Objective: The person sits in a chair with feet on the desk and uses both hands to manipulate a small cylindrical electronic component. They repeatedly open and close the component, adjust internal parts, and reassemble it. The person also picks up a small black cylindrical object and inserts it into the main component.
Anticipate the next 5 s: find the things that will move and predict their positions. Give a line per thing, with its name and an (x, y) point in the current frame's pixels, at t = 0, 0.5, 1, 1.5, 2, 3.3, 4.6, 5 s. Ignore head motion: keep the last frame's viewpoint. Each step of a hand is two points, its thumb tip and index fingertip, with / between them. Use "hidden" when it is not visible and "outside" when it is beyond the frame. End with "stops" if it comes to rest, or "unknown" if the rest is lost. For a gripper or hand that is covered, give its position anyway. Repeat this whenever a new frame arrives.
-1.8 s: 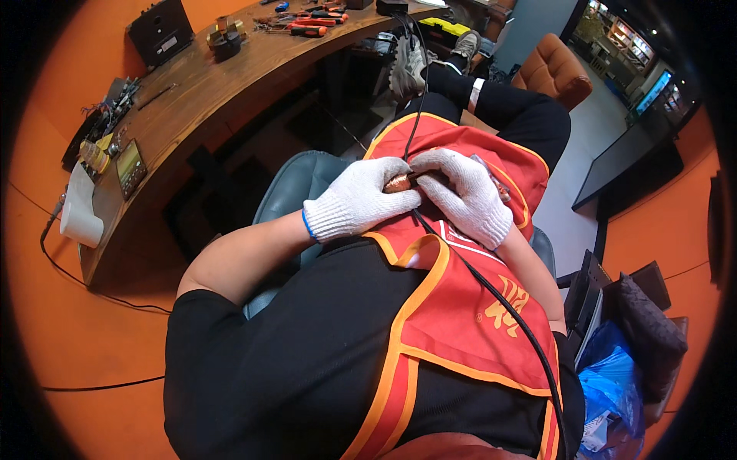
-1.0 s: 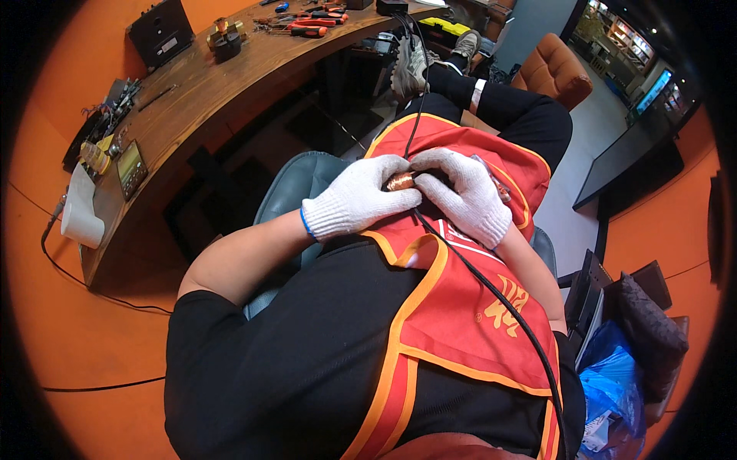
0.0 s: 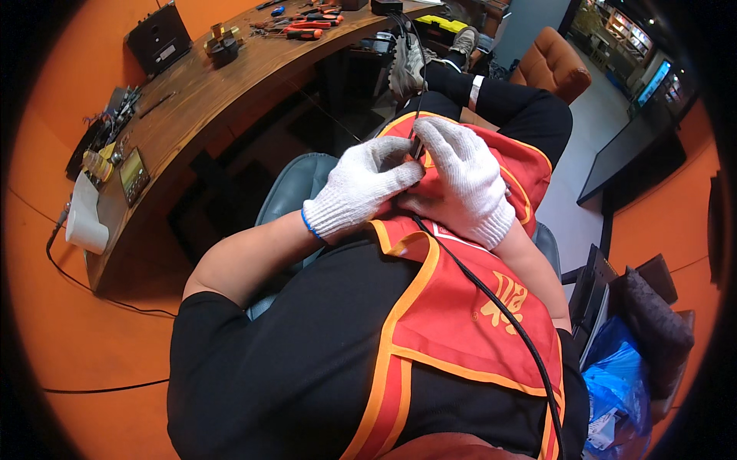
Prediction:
metal core with copper wire coil: (416, 154) (414, 157) (433, 153) (418, 195) (426, 202) (430, 195) (423, 193) (328, 190)
left hand: (417, 168)/(414, 149) (428, 168)/(417, 142) (420, 184)/(416, 187) (404, 214)/(389, 199) (416, 224)/(394, 204) (411, 217)/(420, 190) (408, 206)/(418, 180) (337, 212)/(322, 151)
right hand: (409, 194)/(418, 126) (408, 192)/(425, 121) (424, 180)/(439, 120) (419, 203)/(425, 188) (422, 206)/(427, 190) (418, 201)/(427, 190) (407, 204)/(410, 187) (312, 225)/(325, 204)

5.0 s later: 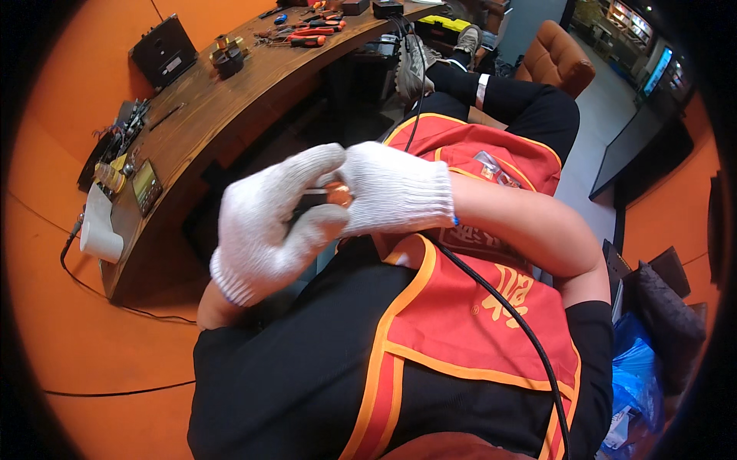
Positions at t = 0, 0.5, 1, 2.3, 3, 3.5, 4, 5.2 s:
metal core with copper wire coil: (337, 195) (345, 188) (349, 188) (351, 192) (350, 193) (329, 178) (330, 178) (326, 192)
left hand: (346, 217)/(330, 157) (312, 181)/(304, 167) (327, 186)/(328, 184) (330, 199)/(332, 183) (338, 201)/(342, 177) (321, 191)/(324, 165) (331, 196)/(324, 165) (338, 204)/(328, 185)
right hand: (323, 230)/(336, 209) (340, 204)/(353, 192) (348, 205)/(363, 194) (350, 203)/(363, 196) (344, 209)/(356, 198) (343, 167)/(333, 173) (347, 154)/(338, 162) (340, 179)/(330, 174)

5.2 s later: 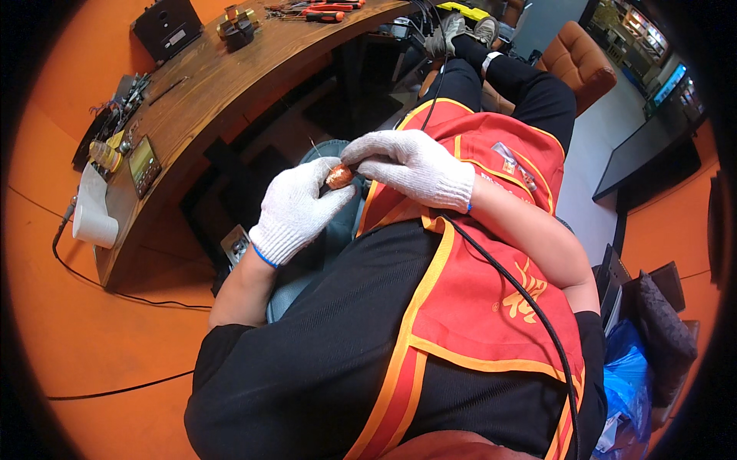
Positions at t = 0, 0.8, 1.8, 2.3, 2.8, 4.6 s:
metal core with copper wire coil: (339, 176) (332, 184) (336, 190) (339, 188) (348, 202) (420, 114)
left hand: (350, 189)/(340, 168) (352, 194)/(340, 185) (352, 200)/(344, 187) (360, 197)/(348, 184) (359, 213)/(341, 200) (426, 89)/(435, 78)
right hand: (356, 163)/(344, 156) (352, 177)/(342, 163) (355, 190)/(357, 181) (354, 187)/(345, 173) (364, 205)/(369, 190) (377, 122)/(386, 136)

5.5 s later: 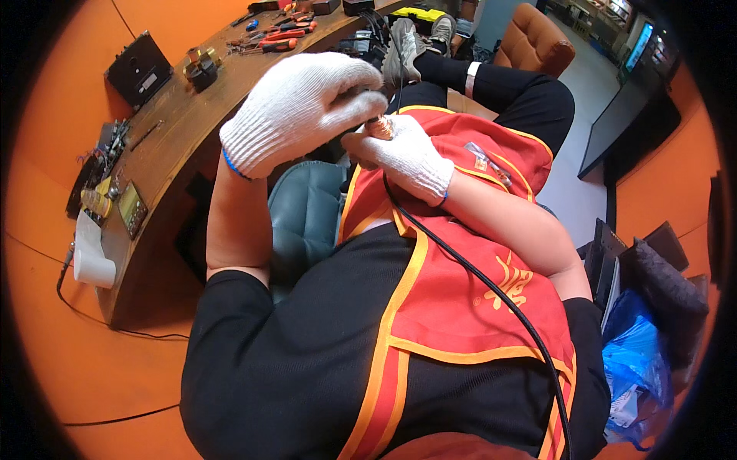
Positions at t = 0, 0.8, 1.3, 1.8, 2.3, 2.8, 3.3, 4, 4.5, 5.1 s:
left hand: (379, 102)/(375, 93) (375, 116)/(381, 97) (381, 131)/(385, 116) (382, 112)/(375, 101) (380, 112)/(381, 100) (376, 113)/(376, 100) (384, 115)/(390, 101) (379, 108)/(376, 94) (381, 111)/(377, 98) (381, 105)/(376, 96)
right hand: (344, 144)/(354, 153) (342, 161)/(349, 171) (339, 156)/(355, 169) (348, 146)/(359, 162) (348, 144)/(354, 150) (350, 142)/(364, 153) (351, 154)/(362, 165) (351, 148)/(364, 159) (355, 138)/(365, 153) (355, 139)/(370, 150)

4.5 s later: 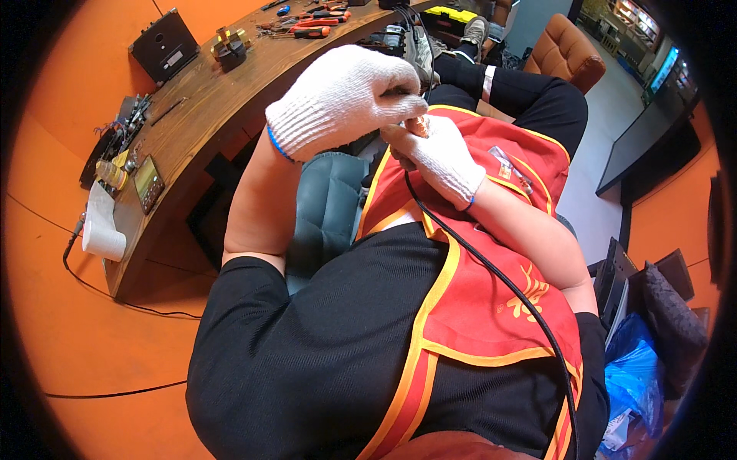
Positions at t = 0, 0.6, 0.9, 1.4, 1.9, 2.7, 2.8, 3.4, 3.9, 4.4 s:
metal core with copper wire coil: (417, 125) (416, 122) (417, 123) (414, 124) (420, 125) (427, 130) (430, 128) (407, 87) (407, 77) (416, 72)
left hand: (411, 106)/(408, 93) (412, 99)/(407, 90) (414, 102)/(412, 89) (416, 104)/(422, 91) (410, 125)/(413, 107) (423, 95)/(441, 77) (424, 106)/(442, 90) (389, 60)/(408, 46) (400, 54)/(408, 43) (403, 50)/(409, 48)
right hand: (383, 130)/(391, 147) (382, 131)/(396, 144) (379, 132)/(393, 143) (379, 135)/(394, 151) (379, 140)/(381, 141) (384, 142)/(399, 165) (382, 139)/(396, 160) (412, 110)/(390, 123) (435, 85)/(402, 91) (443, 87)/(428, 75)

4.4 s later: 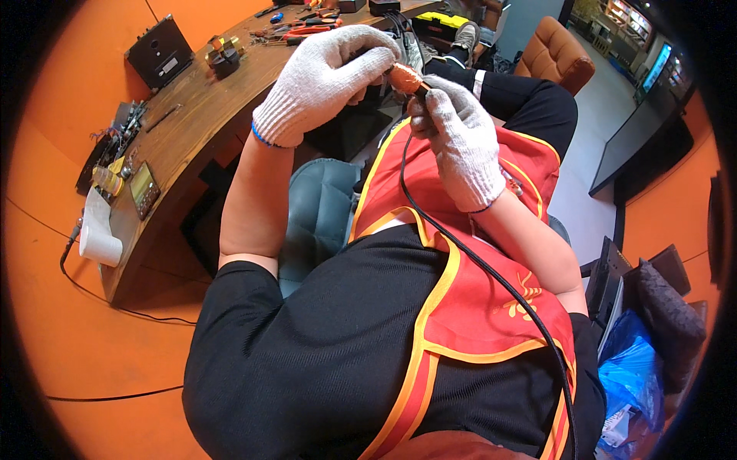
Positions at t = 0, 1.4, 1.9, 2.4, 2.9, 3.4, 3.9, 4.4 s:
metal core with copper wire coil: (404, 78) (405, 163) (347, 188) (333, 185) (314, 185) (313, 182) (312, 188) (321, 188)
left hand: (391, 57)/(397, 55) (399, 181)/(401, 141) (352, 203)/(349, 143) (347, 203)/(322, 138) (261, 203)/(244, 159) (293, 191)/(294, 180) (300, 188)/(303, 177) (314, 191)/(316, 178)
right hand: (431, 92)/(417, 81) (426, 159)/(408, 142) (362, 180)/(349, 183) (330, 156)/(332, 180) (322, 158)/(311, 173) (326, 158)/(316, 173) (331, 170)/(317, 172) (334, 179)/(324, 179)

